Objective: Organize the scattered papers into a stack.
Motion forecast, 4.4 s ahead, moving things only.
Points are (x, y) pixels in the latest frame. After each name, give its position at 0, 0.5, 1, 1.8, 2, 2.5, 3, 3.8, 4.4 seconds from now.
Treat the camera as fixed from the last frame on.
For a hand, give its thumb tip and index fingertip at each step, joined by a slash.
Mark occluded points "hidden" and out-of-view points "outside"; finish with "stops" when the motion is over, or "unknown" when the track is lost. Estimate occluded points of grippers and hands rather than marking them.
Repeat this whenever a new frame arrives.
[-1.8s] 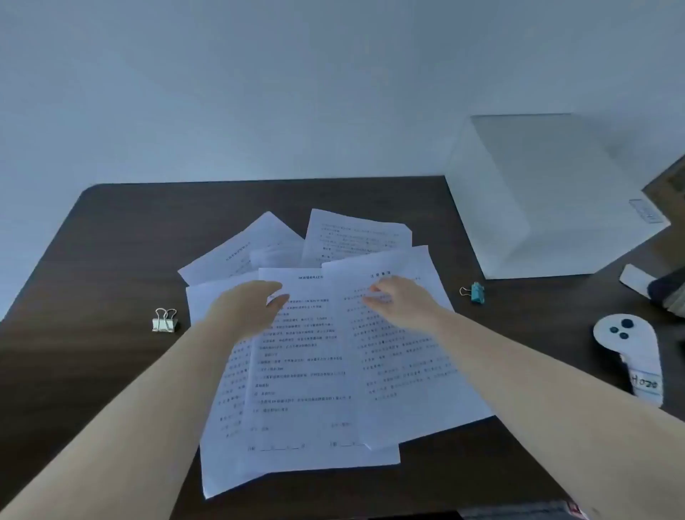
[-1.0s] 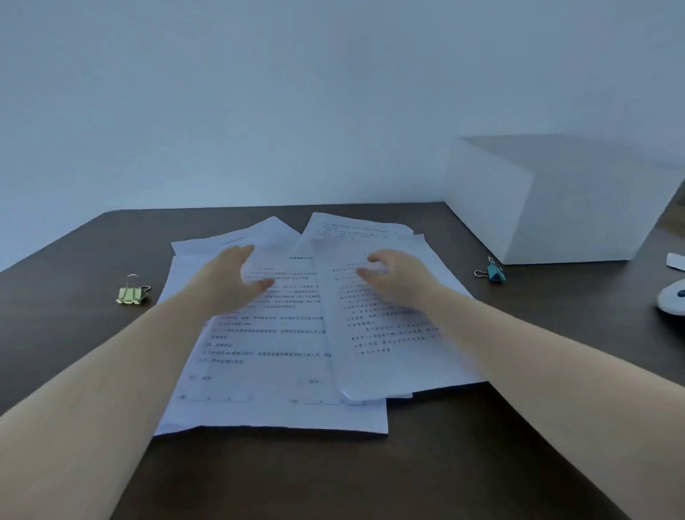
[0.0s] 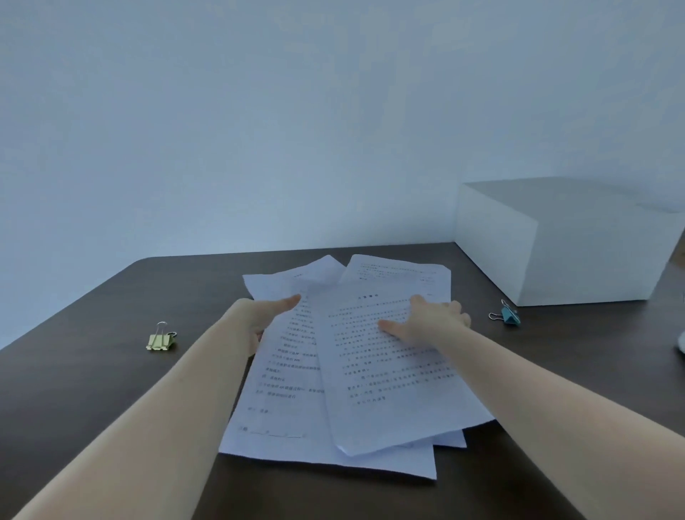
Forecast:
stack of printed white papers: (353, 362) (350, 362) (341, 289) (325, 231) (326, 148) (324, 182) (333, 196) (329, 198) (326, 208)
left hand: (312, 300)/(284, 321) (319, 323)/(303, 311) (303, 247)/(302, 255) (295, 212)/(285, 213) (288, 149)/(277, 158) (276, 162)/(275, 181) (265, 158)/(253, 180) (270, 161)/(275, 195) (257, 163)/(239, 207)
right hand: (379, 320)/(416, 308) (369, 311)/(393, 295) (382, 263)/(383, 262) (369, 234)/(358, 222) (370, 190)/(374, 172) (372, 187)/(374, 186) (384, 169)/(396, 163) (393, 155)/(386, 167) (390, 135)/(390, 152)

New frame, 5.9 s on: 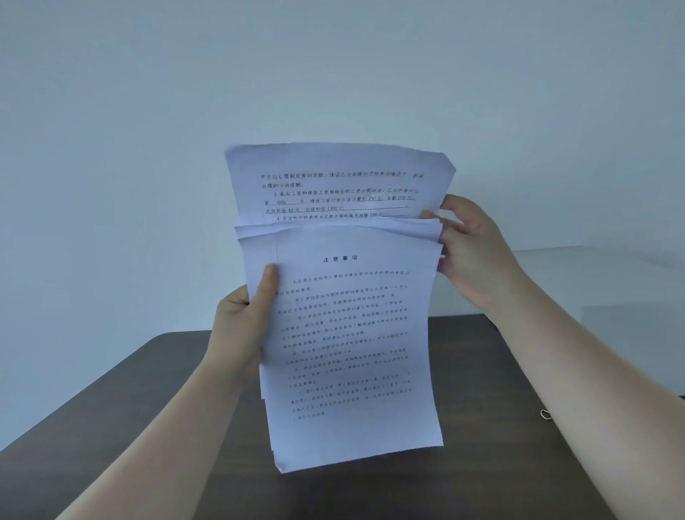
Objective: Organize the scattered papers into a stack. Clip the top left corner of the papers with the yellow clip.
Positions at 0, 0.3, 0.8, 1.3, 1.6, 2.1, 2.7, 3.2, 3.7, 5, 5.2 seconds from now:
stack of printed white papers: (345, 319) (332, 328) (335, 324) (338, 322) (323, 339) (333, 327) (334, 300) (336, 315) (349, 323) (327, 512) (327, 507)
left hand: (277, 267)/(295, 291) (254, 267)/(284, 283) (255, 269)/(282, 287) (259, 257)/(267, 291) (239, 261)/(251, 285) (272, 262)/(279, 275) (278, 242)/(284, 260) (246, 227)/(269, 239) (258, 217)/(261, 210) (232, 404)/(233, 425) (236, 400)/(239, 425)
right hand: (421, 216)/(416, 201) (412, 218)/(409, 211) (390, 257)/(379, 249) (405, 270)/(392, 272) (389, 298)/(383, 308) (398, 254)/(394, 244) (372, 265)/(374, 253) (365, 286)/(363, 275) (378, 268)/(369, 262) (334, 378)/(344, 340) (286, 373)/(285, 370)

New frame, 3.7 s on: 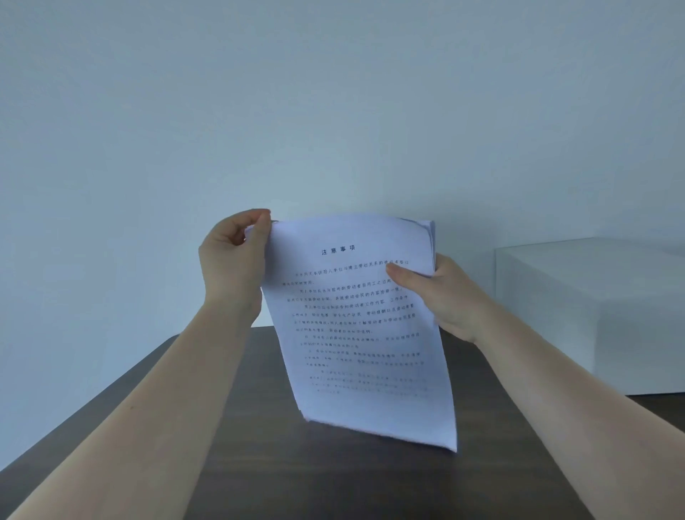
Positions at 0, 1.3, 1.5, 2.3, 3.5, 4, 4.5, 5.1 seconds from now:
stack of printed white papers: (359, 322) (341, 507) (342, 503) (348, 506) (382, 501) (390, 495) (402, 487) (406, 486)
yellow binder clip: hidden (182, 447) (182, 447) hidden hidden (314, 376) (305, 369) (318, 383)
left hand: (267, 219)/(269, 212) (246, 402)/(248, 423) (250, 398)/(254, 422) (210, 405)/(199, 400) (285, 364)/(279, 378) (323, 358)/(320, 369) (309, 343)/(305, 354) (326, 356)/(319, 383)
right hand: (386, 266)/(378, 260) (345, 376)/(355, 338) (298, 372)/(297, 369) (302, 385)/(300, 402) (329, 372)/(326, 388) (338, 370)/(335, 391) (343, 371)/(335, 390) (345, 368)/(339, 387)

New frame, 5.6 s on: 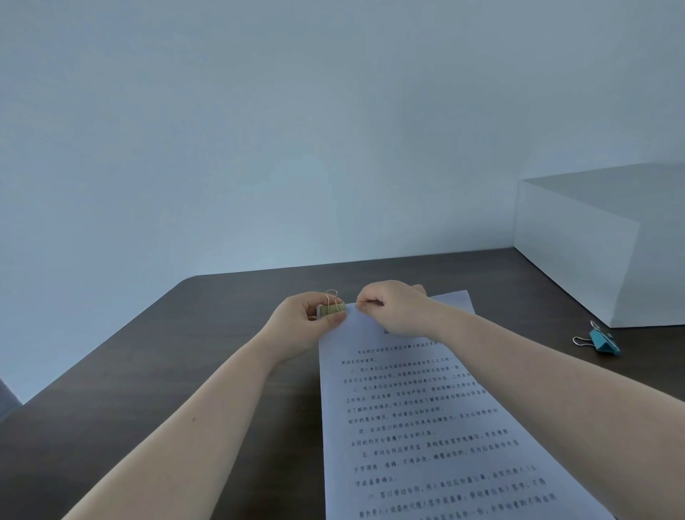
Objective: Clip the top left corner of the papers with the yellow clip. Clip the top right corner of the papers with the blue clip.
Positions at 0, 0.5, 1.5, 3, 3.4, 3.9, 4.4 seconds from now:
stack of printed white papers: (423, 407) (424, 412) (419, 414) (409, 433) (409, 433) (411, 428) (395, 428)
yellow binder clip: (332, 310) (335, 316) (326, 318) (312, 345) (313, 346) (314, 348) hidden
blue binder clip: (604, 342) (604, 342) (604, 342) hidden (486, 308) (420, 321) (410, 322)
left hand: (343, 312)/(346, 309) (344, 299)/(351, 317) (348, 329)/(345, 323) (412, 326)/(410, 336) (410, 329)/(402, 340) (422, 324)/(418, 329) (400, 329)/(397, 343)
right hand: (364, 297)/(358, 314) (364, 303)/(363, 320) (358, 304)/(354, 322) (557, 330)/(556, 325) (489, 293)/(482, 301) (411, 306)/(408, 305) (398, 340)/(396, 312)

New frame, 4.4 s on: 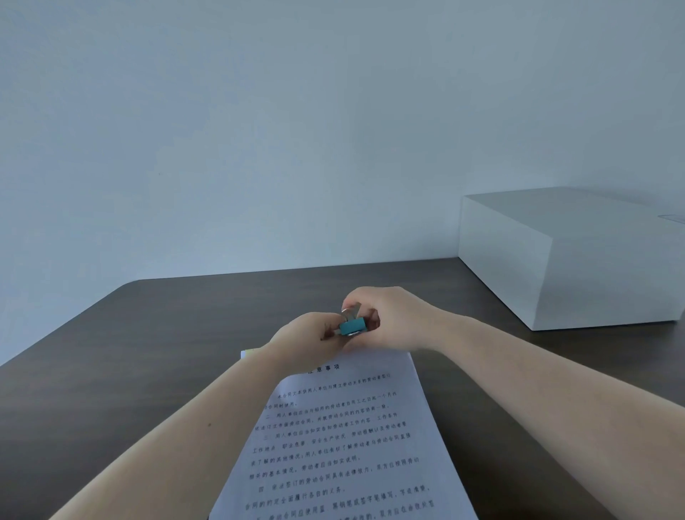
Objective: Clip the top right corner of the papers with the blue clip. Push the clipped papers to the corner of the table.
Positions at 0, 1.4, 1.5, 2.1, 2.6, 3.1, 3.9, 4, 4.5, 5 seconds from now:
stack of printed white papers: (337, 431) (321, 431) (322, 429) (319, 427) (321, 422) (318, 425) (319, 433) (337, 418) (366, 380) (407, 343)
yellow binder clip: hidden hidden hidden (229, 355) (230, 353) (231, 351) (290, 318) (297, 314) (327, 298) (355, 286)
blue binder clip: (352, 326) (374, 337) (371, 335) (367, 322) (364, 319) (367, 329) (365, 324) (366, 308) (427, 288) (442, 274)
left hand: (346, 334)/(341, 347) (354, 330)/(354, 338) (352, 328)/(351, 337) (359, 324)/(345, 333) (354, 318)/(346, 329) (357, 324)/(351, 335) (355, 315)/(347, 326) (350, 306)/(342, 307) (322, 325)/(313, 331) (353, 315)/(346, 323)
right hand: (341, 344)/(342, 317) (355, 315)/(369, 333) (355, 314)/(372, 332) (351, 330)/(350, 308) (359, 287)/(351, 313) (355, 319)/(356, 331) (364, 354)/(355, 336) (366, 331)/(360, 318) (418, 296)/(419, 298) (450, 315)/(449, 311)

